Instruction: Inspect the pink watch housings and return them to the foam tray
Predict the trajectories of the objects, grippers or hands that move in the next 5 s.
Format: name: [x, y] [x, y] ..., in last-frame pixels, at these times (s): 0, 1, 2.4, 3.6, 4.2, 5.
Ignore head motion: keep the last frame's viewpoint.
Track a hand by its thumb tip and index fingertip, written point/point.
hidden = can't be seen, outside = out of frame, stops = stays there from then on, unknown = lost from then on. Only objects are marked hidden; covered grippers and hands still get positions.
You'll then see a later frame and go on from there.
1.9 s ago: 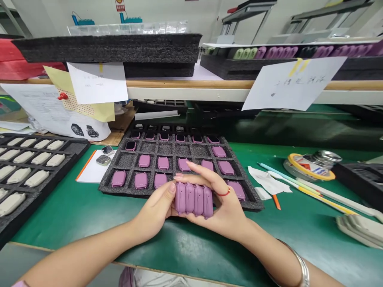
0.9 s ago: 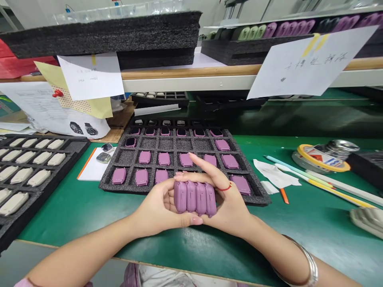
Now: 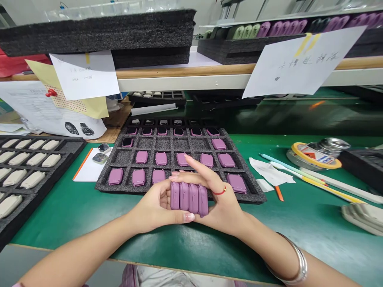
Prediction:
stack of pink watch housings: [189, 199] [181, 206] [188, 197] [177, 198] [174, 184] [176, 185]
small white wipe: [264, 185] [264, 185] [264, 185] [264, 185] [266, 172] [184, 186]
left hand: [199, 221]/[194, 193] [201, 221]/[197, 193] [200, 220]/[192, 187] [198, 208]/[183, 184] [191, 198]/[176, 164] [194, 200]/[181, 177]
right hand: [175, 212]/[186, 156] [206, 171]/[178, 157] [172, 211]/[186, 152] [168, 206]/[172, 164] [257, 171]/[251, 164] [192, 186]/[187, 190]

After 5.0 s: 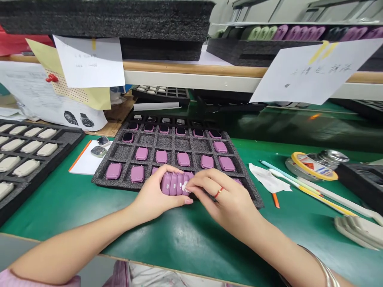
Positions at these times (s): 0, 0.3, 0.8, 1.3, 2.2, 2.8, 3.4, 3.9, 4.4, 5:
small white wipe: [186, 187] [186, 183] [187, 193] [186, 197] [180, 194] [179, 196] [189, 184] [262, 180] [264, 185] [268, 195]
large white wiping cloth: [269, 180] [269, 180] [269, 180] [269, 180] [269, 180] [269, 180] [269, 180] [269, 180] [248, 167] [191, 173]
right hand: [193, 187]/[187, 191] [195, 186]/[187, 190] [195, 187]/[189, 192] [196, 188]/[189, 192] [192, 189]/[183, 193] [190, 192]/[181, 192] [194, 184]/[190, 189] [261, 174]/[266, 180] [246, 166]/[256, 172] [191, 172]/[187, 174]

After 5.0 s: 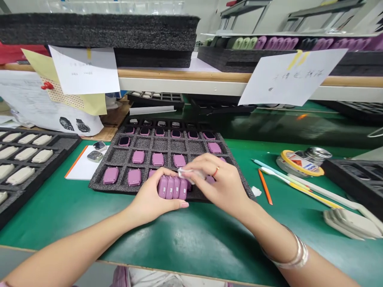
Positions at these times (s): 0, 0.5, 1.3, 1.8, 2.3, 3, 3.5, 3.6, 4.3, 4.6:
stack of pink watch housings: [172, 188] [172, 187] [177, 196] [182, 201] [188, 202] [177, 205] [180, 210] [181, 211] [175, 198] [174, 196]
large white wiping cloth: [184, 173] [205, 164] [264, 180] stops
left hand: [189, 203]/[176, 179] [190, 203]/[176, 178] [200, 217]/[181, 176] [198, 215]/[183, 185] [190, 206]/[190, 187] [201, 223]/[188, 188] [193, 222]/[191, 195] [191, 220]/[191, 195] [185, 190]/[193, 190] [178, 185]/[190, 190]
right hand: [186, 172]/[182, 174] [199, 159]/[196, 160] [172, 222]/[171, 167] [170, 213]/[174, 166] [175, 213]/[183, 160] [171, 215]/[176, 173] [203, 174]/[179, 160] [194, 183]/[171, 167] [174, 213]/[175, 174] [185, 197]/[190, 200]

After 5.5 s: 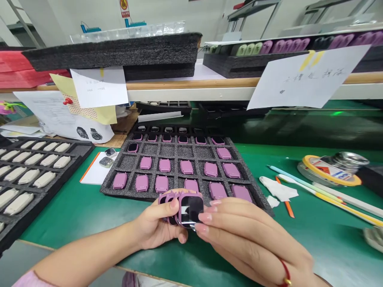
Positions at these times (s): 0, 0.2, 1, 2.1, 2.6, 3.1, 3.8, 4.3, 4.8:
stack of pink watch housings: [181, 208] [181, 208] [171, 203] [176, 207] [175, 211] [174, 210] [166, 206] [168, 206] [175, 210]
pink watch housing: hidden hidden [185, 190] [195, 151] [195, 151] [195, 151] [195, 151] [199, 149] [202, 147]
pink watch housing: hidden hidden hidden hidden hidden hidden [180, 189] [181, 151] [181, 152]
left hand: [178, 200]/[194, 196] [180, 201]/[193, 195] [177, 181]/[191, 190] [175, 184]/[196, 198] [175, 186]/[194, 203] [173, 186]/[190, 203] [177, 187]/[182, 197] [184, 199]/[184, 199] [178, 184]/[193, 201]
right hand: [213, 234]/[199, 228] [205, 232]/[191, 231] [186, 195]/[181, 173] [216, 171]/[217, 181] [209, 206]/[203, 203] unknown

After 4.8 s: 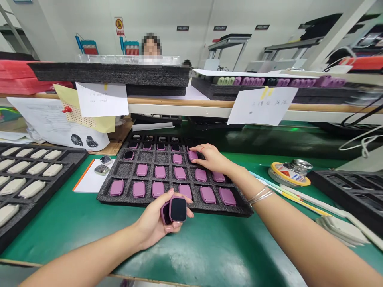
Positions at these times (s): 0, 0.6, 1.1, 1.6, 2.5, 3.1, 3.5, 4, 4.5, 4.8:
pink watch housing: hidden hidden hidden hidden [183, 194] [162, 157] stops
left hand: [176, 187]/[189, 202] [167, 181]/[179, 198] [171, 181]/[188, 195] [174, 184]/[189, 199] [178, 185]/[187, 202] [179, 184]/[184, 212] [172, 180]/[183, 205] [175, 182]/[194, 199] [177, 183]/[192, 199] [176, 183]/[191, 200]
right hand: [189, 158]/[188, 152] [174, 212]/[178, 210] [214, 175]/[215, 176] [208, 228]/[187, 220] [179, 195]/[177, 177] [165, 157]/[161, 153] [174, 218]/[178, 212] [205, 179]/[206, 185] [205, 204]/[200, 198] [192, 224]/[179, 213]

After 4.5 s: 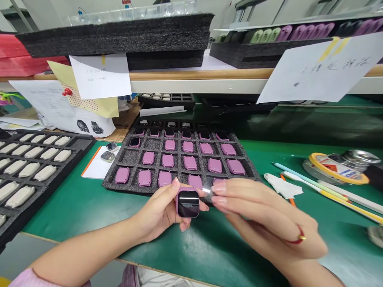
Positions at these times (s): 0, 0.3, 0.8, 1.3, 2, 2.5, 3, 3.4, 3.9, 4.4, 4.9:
stack of pink watch housings: [188, 203] [188, 204] [185, 206] [168, 154] [151, 145] stops
stack of pink watch housings: hidden hidden hidden hidden [132, 141] [140, 127] [158, 126] [164, 129] [182, 188] [187, 196] [185, 194]
left hand: [183, 177]/[202, 196] [183, 176]/[200, 196] [181, 176]/[193, 197] [185, 177]/[185, 197] [188, 182]/[189, 205] unknown
right hand: [218, 202]/[214, 200] [201, 225]/[185, 216] [182, 219]/[185, 189] [164, 155]/[166, 144] [127, 141]/[128, 137] [138, 132]/[139, 128] [155, 132]/[156, 129] [158, 133]/[159, 127] [169, 198]/[170, 170] [175, 203]/[181, 159] [171, 205]/[179, 158]

